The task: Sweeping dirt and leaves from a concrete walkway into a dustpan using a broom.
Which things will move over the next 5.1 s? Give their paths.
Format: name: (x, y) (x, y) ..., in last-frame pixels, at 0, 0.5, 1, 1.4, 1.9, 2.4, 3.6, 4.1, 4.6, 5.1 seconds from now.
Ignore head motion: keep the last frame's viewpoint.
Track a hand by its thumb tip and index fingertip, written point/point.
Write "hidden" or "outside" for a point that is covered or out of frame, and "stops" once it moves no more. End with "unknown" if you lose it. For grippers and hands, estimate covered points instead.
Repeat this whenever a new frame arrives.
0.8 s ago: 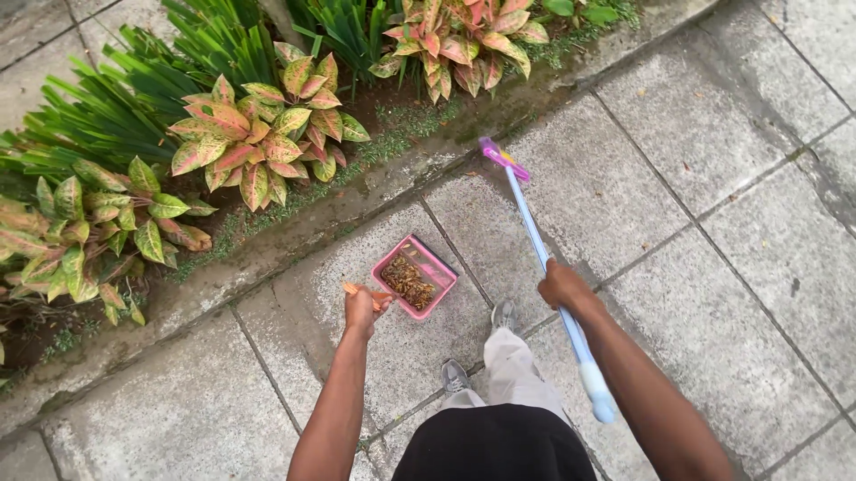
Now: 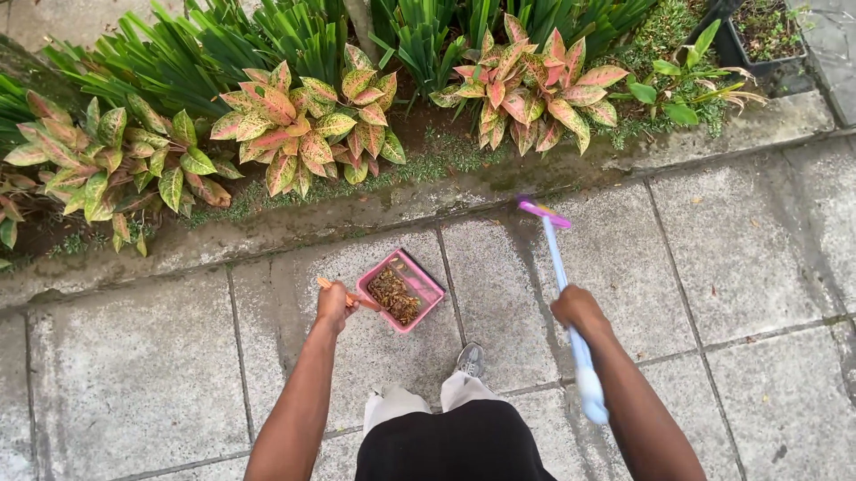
broom with light blue handle and purple head: (563, 287) (557, 309) (498, 306) (518, 288) (457, 298) (473, 273) (419, 310) (496, 339) (480, 352) (443, 338)
pink dustpan with orange handle: (400, 291) (387, 273) (366, 261) (351, 264) (332, 267) (321, 259) (323, 255) (374, 259) (372, 258) (362, 261)
left hand: (342, 284)/(347, 287) (319, 264)/(325, 269) (314, 249)/(321, 254) (277, 251)/(284, 252) (270, 243)/(277, 251) (261, 246)/(267, 249) (290, 244)/(298, 258) (353, 235)/(356, 247) (340, 233)/(344, 243) (333, 247)/(336, 255)
right hand: (561, 304)/(566, 305) (565, 335)/(573, 338) (502, 326)/(508, 328) (514, 305)/(521, 309) (459, 313)/(470, 317) (464, 288)/(471, 294) (418, 320)/(428, 327) (491, 349)/(493, 367) (477, 367)/(484, 377) (445, 348)/(446, 360)

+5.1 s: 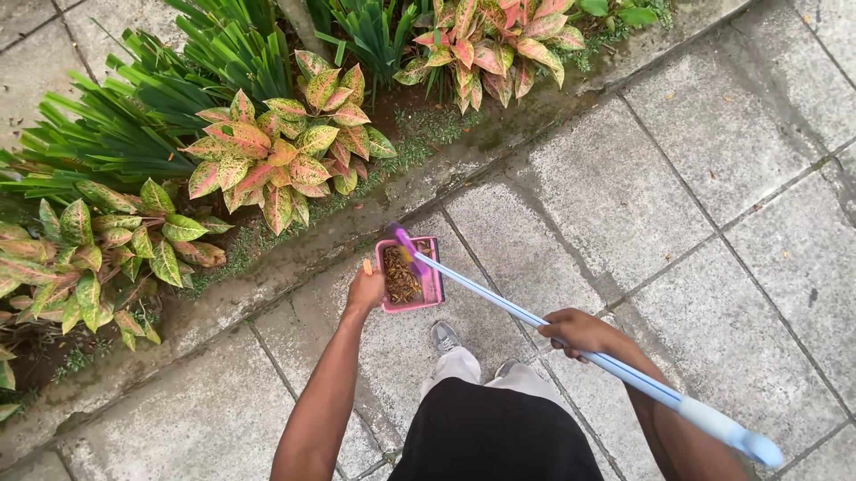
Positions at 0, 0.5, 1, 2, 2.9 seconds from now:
broom with light blue handle and purple head: (532, 319) (528, 323) (565, 307) (549, 203) (519, 222)
pink dustpan with orange handle: (409, 274) (408, 274) (418, 271) (431, 265) (411, 293)
left hand: (376, 271)/(381, 277) (377, 273)/(381, 280) (369, 265)/(380, 275) (381, 295)/(386, 295) (363, 326)/(368, 324)
right hand: (541, 329)/(542, 339) (529, 334)/(536, 341) (570, 318)/(569, 313) (555, 217)/(557, 213) (536, 231)/(530, 228)

